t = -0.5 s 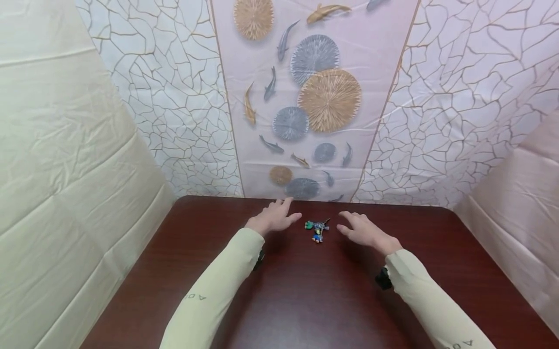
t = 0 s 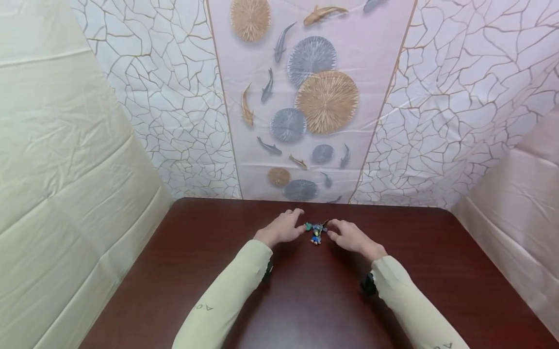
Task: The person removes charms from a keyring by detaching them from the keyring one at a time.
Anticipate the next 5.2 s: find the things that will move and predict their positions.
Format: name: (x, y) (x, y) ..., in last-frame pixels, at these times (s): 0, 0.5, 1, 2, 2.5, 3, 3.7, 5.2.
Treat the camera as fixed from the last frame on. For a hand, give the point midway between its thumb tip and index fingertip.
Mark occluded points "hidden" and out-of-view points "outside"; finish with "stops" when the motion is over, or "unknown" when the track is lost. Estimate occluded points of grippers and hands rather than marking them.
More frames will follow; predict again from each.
left hand: (310, 218) (315, 224) (320, 229) (320, 236) (320, 241) (321, 240) (325, 229) (319, 221)

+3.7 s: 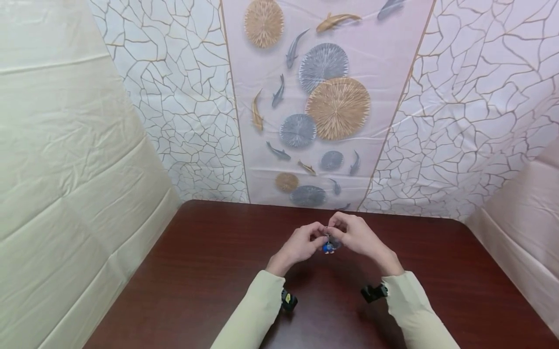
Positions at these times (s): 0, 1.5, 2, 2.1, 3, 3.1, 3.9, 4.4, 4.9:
keyring with keys and blue charms: (329, 244) (324, 240) (321, 241) (321, 242) (319, 243) (319, 243) (324, 255) stops
small green charm: hidden (316, 244) (312, 243) (312, 243) (306, 223) (306, 223) (311, 231) (310, 234) (308, 237)
left hand: (333, 236) (327, 228) (324, 225) (324, 225) (325, 227) (325, 227) (330, 235) stops

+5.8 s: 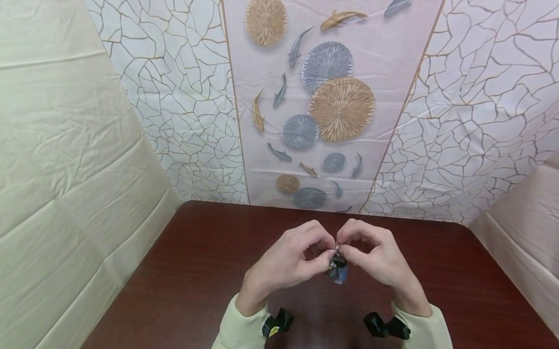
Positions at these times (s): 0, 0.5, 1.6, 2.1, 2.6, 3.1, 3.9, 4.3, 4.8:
keyring with keys and blue charms: (338, 266) (333, 264) (327, 254) (326, 251) (325, 249) (325, 252) (323, 249) stops
left hand: (336, 251) (332, 246) (329, 238) (328, 235) stops

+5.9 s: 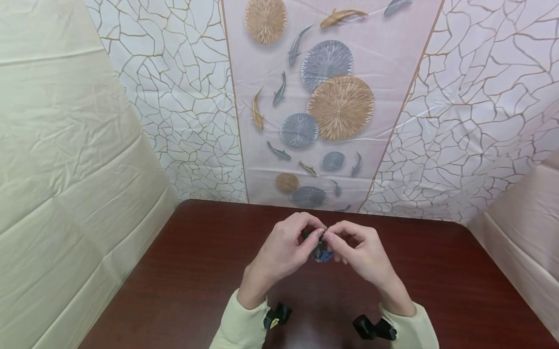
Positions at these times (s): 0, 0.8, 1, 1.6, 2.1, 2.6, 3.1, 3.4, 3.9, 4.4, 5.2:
small green charm: hidden hidden hidden (313, 235) (308, 237) (297, 233) (286, 238) (274, 238) (262, 243) (256, 251) (260, 254)
left hand: (327, 230) (325, 228) (325, 228) (318, 225) (314, 223) (304, 222) (294, 225) (283, 228) (272, 235) (265, 242) (266, 244)

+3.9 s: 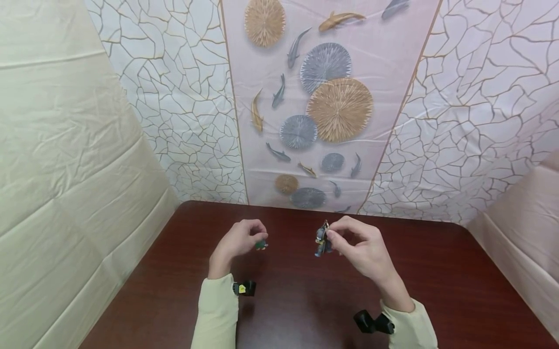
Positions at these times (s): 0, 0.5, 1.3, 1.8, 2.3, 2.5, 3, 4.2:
keyring with keys and blue charms: (322, 239) (323, 240) (320, 241) (320, 242) (320, 241) (321, 241) (318, 242) (315, 250)
left hand: (272, 236) (265, 243) (265, 245) (269, 236) (277, 230) (281, 226) (293, 226) (321, 233)
right hand: (333, 234) (333, 235) (330, 236) (329, 236) (328, 236) (330, 236) (327, 238) (326, 245)

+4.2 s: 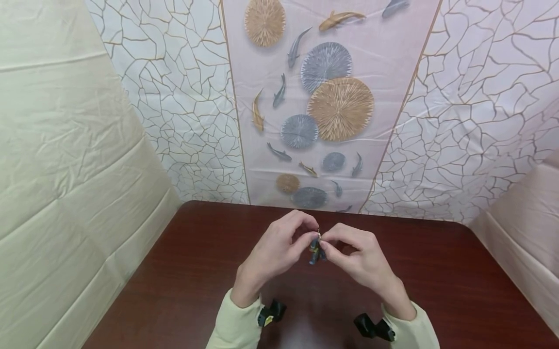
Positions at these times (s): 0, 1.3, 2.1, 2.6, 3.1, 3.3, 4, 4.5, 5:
keyring with keys and blue charms: (316, 249) (318, 252) (334, 247) (337, 250) (336, 249) (334, 248) (322, 257) stops
left hand: (322, 232) (323, 233) (336, 236) (339, 237) (336, 237) (333, 236) (326, 238) (328, 239) (323, 237)
right hand: (327, 245) (329, 245) (342, 235) (345, 236) (344, 236) (340, 237) (331, 241) (331, 244) (331, 245)

